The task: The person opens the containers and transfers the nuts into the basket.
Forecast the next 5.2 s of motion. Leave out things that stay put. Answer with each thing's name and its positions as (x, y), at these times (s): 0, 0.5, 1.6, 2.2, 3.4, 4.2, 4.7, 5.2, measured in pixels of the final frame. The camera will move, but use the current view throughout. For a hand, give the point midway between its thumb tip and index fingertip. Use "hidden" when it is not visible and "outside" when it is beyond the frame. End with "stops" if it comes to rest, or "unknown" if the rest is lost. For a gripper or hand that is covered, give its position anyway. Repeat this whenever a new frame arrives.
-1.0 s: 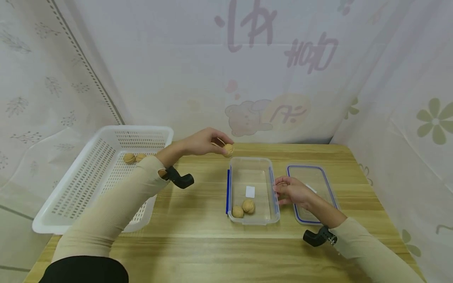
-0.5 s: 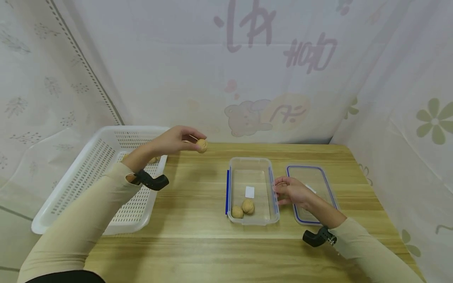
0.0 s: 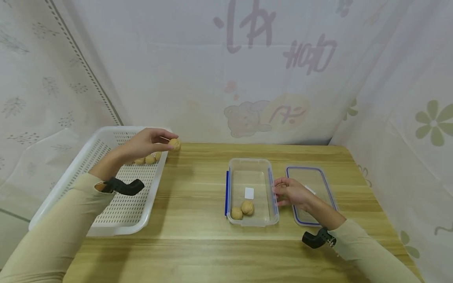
walnut: (174, 145) (153, 152) (155, 166) stops
left hand: (168, 143) (147, 150) (151, 166) (151, 163) (151, 141) (195, 150) (221, 164) (241, 176)

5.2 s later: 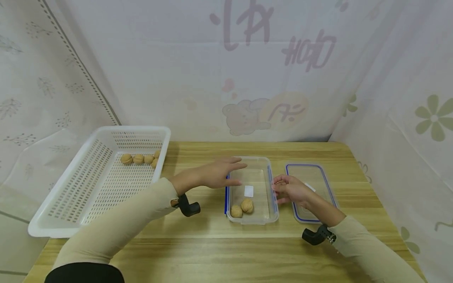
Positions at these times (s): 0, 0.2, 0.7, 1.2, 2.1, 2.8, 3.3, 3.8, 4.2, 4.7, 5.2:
walnut: (247, 205) (247, 205) (247, 205) (247, 205) (248, 206) (254, 184) (245, 166) (224, 151) (208, 146) (184, 144) (161, 148)
left hand: (239, 175) (246, 178) (252, 190) (252, 201) (246, 209) (253, 186) (244, 168) (220, 152) (204, 147) (180, 143) (156, 147)

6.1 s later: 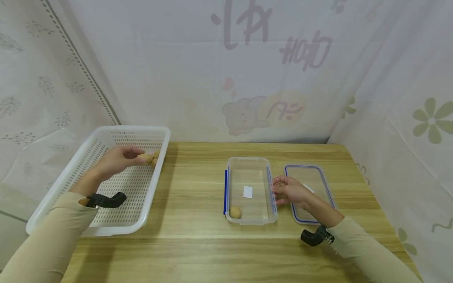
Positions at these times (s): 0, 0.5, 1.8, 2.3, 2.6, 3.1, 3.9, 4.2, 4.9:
walnut: (145, 159) (142, 165) stops
left hand: (137, 157) (136, 164) (132, 158) (126, 138) (138, 139) (168, 146) (210, 160) (226, 169) (246, 186)

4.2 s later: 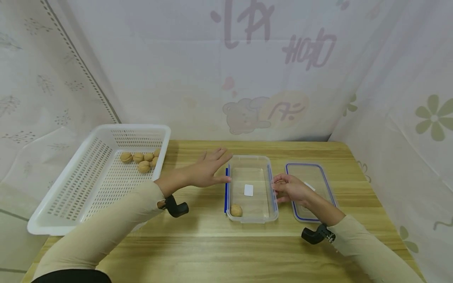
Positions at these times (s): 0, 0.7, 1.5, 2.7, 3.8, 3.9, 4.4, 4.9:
walnut: (236, 210) (236, 210) (236, 210) (237, 210) (244, 172) (241, 168) (224, 155) (204, 146)
left hand: (226, 167) (247, 185) (240, 210) (235, 213) (241, 173) (239, 169) (222, 154) (200, 146)

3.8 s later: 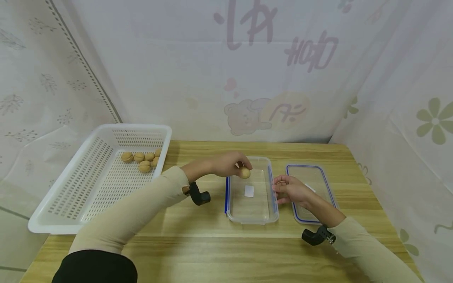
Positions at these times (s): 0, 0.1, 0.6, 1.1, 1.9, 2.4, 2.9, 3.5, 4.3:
walnut: (244, 173) (242, 169) (225, 155) (205, 146) (164, 144) (138, 149) (130, 160) (133, 167) (135, 165)
left hand: (242, 174) (240, 169) (223, 154) (202, 146) (158, 143) (133, 147) (123, 159) (124, 166) (127, 165)

